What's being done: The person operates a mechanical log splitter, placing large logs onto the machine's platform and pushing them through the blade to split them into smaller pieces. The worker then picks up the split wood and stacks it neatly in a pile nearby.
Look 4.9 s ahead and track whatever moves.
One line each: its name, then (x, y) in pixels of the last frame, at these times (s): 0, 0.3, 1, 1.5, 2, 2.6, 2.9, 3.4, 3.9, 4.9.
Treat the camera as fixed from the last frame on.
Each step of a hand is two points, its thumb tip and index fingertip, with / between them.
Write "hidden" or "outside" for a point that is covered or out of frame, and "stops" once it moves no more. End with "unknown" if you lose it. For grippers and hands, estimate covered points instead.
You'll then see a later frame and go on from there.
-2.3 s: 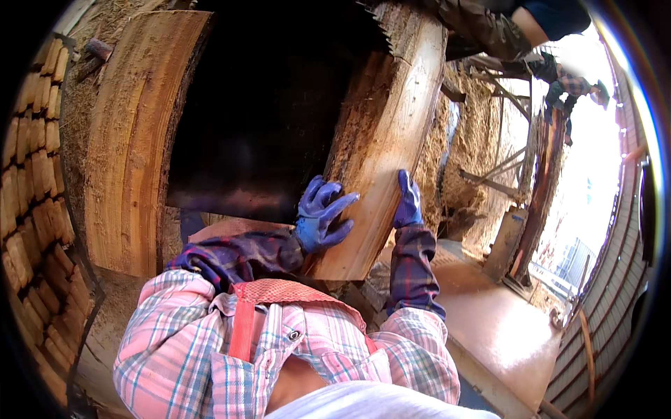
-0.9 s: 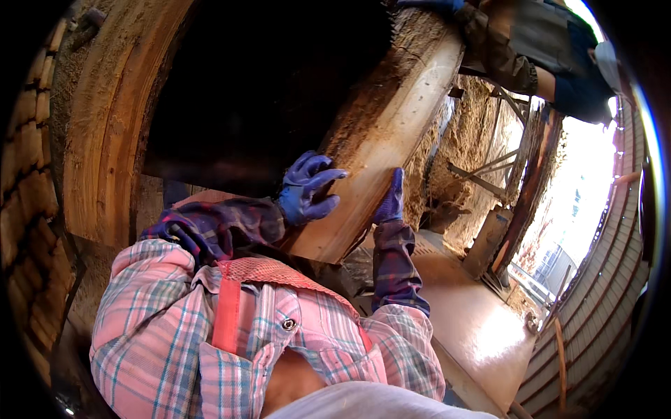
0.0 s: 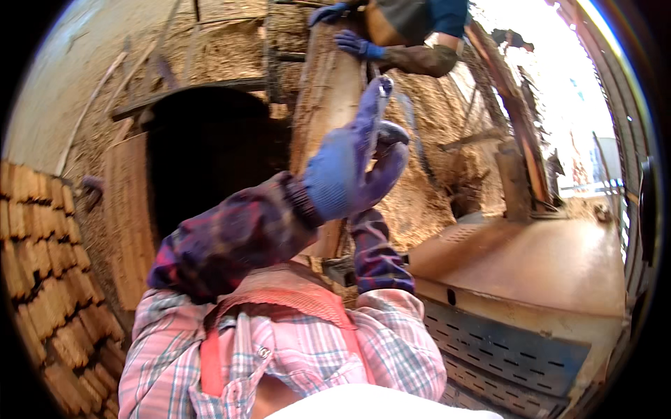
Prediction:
pale bark-edged slab: (330, 115) (327, 159) (326, 162) (328, 161) (327, 165) (326, 167) (328, 169) (325, 173) (326, 174) (315, 180)
left hand: (389, 158)/(382, 90) (291, 219)/(266, 200) (323, 248)/(302, 234) (327, 237)/(295, 209) (325, 236)/(293, 208) (324, 237)/(292, 210) (323, 237)/(290, 210) (322, 237)/(289, 208) (321, 237)/(289, 209) (308, 239)/(276, 211)
right hand: (343, 170)/(343, 173) (343, 168)/(339, 180) (354, 182)/(356, 186) (352, 178)/(355, 186) (349, 178)/(356, 186) (350, 178)/(351, 184) (347, 178)/(354, 185) (345, 178)/(352, 182) (347, 178)/(348, 180) (334, 178)/(331, 185)

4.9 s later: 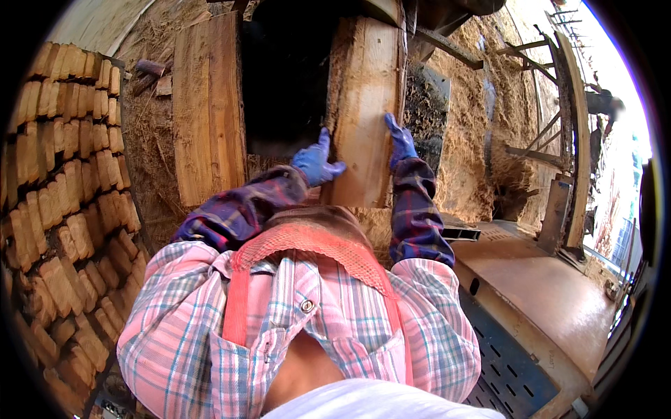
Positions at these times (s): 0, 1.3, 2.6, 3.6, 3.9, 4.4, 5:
pale bark-edged slab: (365, 110) (407, 364) hidden hidden hidden hidden hidden
thick golden plank: hidden (302, 197) (294, 169) (221, 99) (163, 154) hidden hidden
left hand: (338, 165)/(316, 128) (349, 322)/(368, 298) (270, 192)/(251, 132) (212, 137)/(219, 130) (166, 183)/(161, 159) unknown
right hand: (386, 115)/(381, 123) (386, 349)/(386, 342) (329, 156)/(341, 132) (279, 144)/(308, 124) (208, 129)/(202, 125) unknown

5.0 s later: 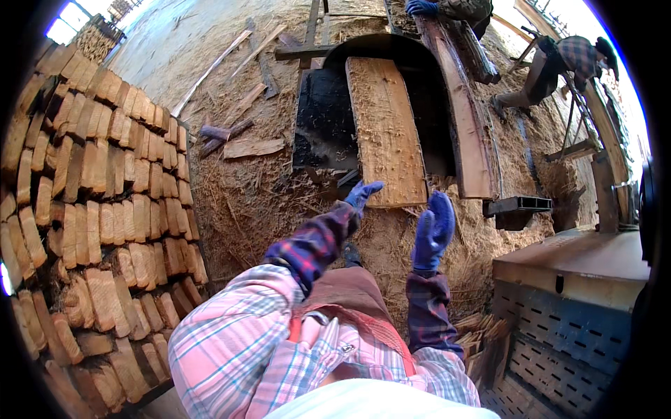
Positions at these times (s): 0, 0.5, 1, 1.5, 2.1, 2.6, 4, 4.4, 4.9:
sawdust-covered golden plank: (386, 131) (236, 267) hidden hidden hidden hidden hidden hidden hidden
orange slab with dark edges: (470, 131) (470, 131) (470, 131) (423, 122) (443, 375) hidden hidden hidden hidden
rough bark-covered slab: hidden hidden hidden hidden hidden (445, 138) (469, 139) (442, 138) (426, 160)
narrow reddish offcut: hidden hidden hidden hidden hidden hidden hidden (429, 121) (359, 110)
left hand: (379, 183)/(381, 182) (240, 321)/(219, 288) unknown
right hand: (429, 212)/(442, 197) (281, 151)/(271, 145) (114, 351)/(75, 323) (444, 171)/(436, 163) (350, 397)/(358, 389) (451, 217)/(446, 212) (488, 209)/(478, 194) (449, 191)/(443, 180) (435, 219)/(431, 208)

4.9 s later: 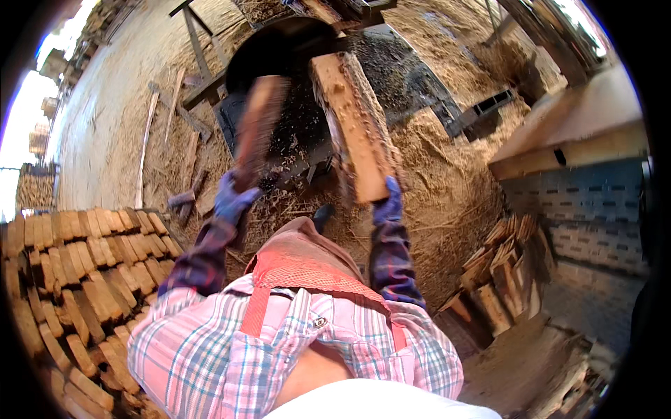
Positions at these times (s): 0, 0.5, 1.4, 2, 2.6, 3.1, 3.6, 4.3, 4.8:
rough bark-covered slab: (354, 128) (471, 294) hidden hidden hidden hidden hidden hidden hidden
thick bark slab with orange stripe: hidden (385, 27) (404, 161) (517, 326) hidden hidden hidden hidden hidden
long dark bark strip: hidden hidden hidden hidden hidden hidden hidden (391, 4) (382, 19)
left hand: (257, 184)/(243, 168) (469, 240)/(469, 257) (335, 141)/(351, 156) (459, 253)/(454, 254) (312, 196)/(318, 198) (261, 181)/(249, 172) (272, 181)/(255, 172) (281, 151)/(276, 152) (339, 129)/(337, 130)
right hand: (394, 181)/(385, 171) (452, 349)/(454, 339) (401, 206)/(407, 194) (463, 324)/(464, 332) (399, 213)/(399, 218) (330, 199)/(335, 203) (372, 222)/(377, 216) (363, 38)/(373, 23) (417, 26)/(418, 13)

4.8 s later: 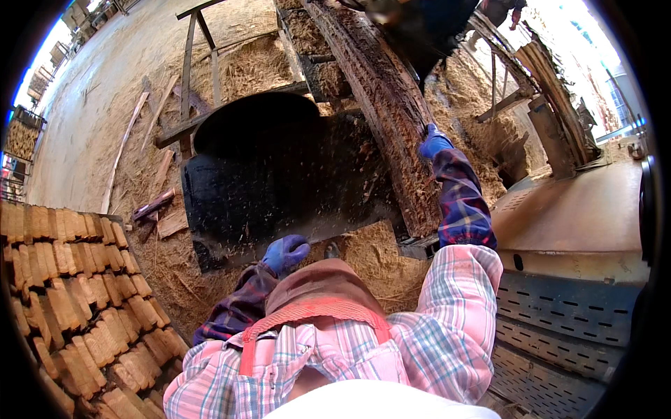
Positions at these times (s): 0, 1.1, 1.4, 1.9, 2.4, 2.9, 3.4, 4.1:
long dark bark strip: (390, 126) (377, 201) (361, 201) (358, 206) (228, 235) (170, 153) stops
wide reddish bark slab: hidden (421, 166) (408, 159) (404, 158) (392, 161) (320, 192) (459, 334) hidden
left hand: (307, 249)/(307, 243) (382, 199)/(385, 197) (377, 197)/(375, 189) (377, 201)/(375, 192) (204, 175)/(205, 176) (327, 250)/(299, 226) (460, 312)/(461, 315) (408, 218)/(401, 209)
right hand: (423, 144)/(430, 126) (450, 150)/(450, 147) (436, 147)/(432, 142) (434, 145)/(427, 144) (430, 140)/(419, 142) (347, 207)/(347, 197) (448, 357)/(451, 348) (428, 234)/(426, 223)

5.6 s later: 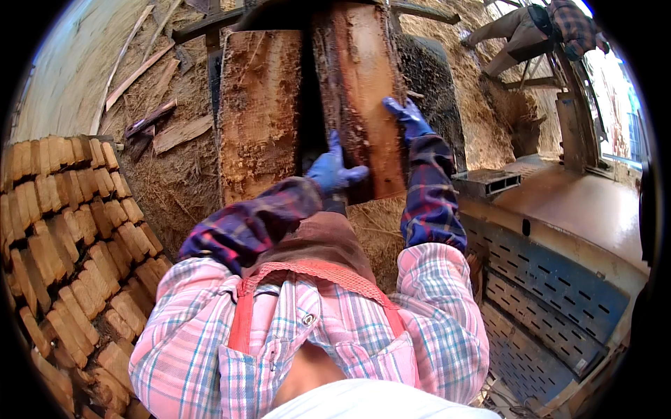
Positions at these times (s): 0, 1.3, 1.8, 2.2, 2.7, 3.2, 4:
wide knotty plank: hidden (340, 107) (284, 141) (250, 137) stops
bark slab with tan face: hidden hidden (466, 110) (463, 106) (406, 101) (388, 133) (494, 318)
wide orange-brown plank: hidden hidden hidden hidden hidden (340, 148) (380, 128)
left hand: (364, 172)/(328, 133) (327, 174)/(325, 164) (229, 251)/(218, 214) (391, 157)/(371, 125) (404, 181)/(374, 148) (388, 217)/(356, 182) (359, 182)/(325, 159)
right hand: (387, 101)/(385, 96) (412, 225)/(414, 218) (326, 118)/(309, 115) (514, 105)/(500, 92) (439, 98)/(425, 100) (418, 142)/(408, 137) (481, 320)/(477, 309)

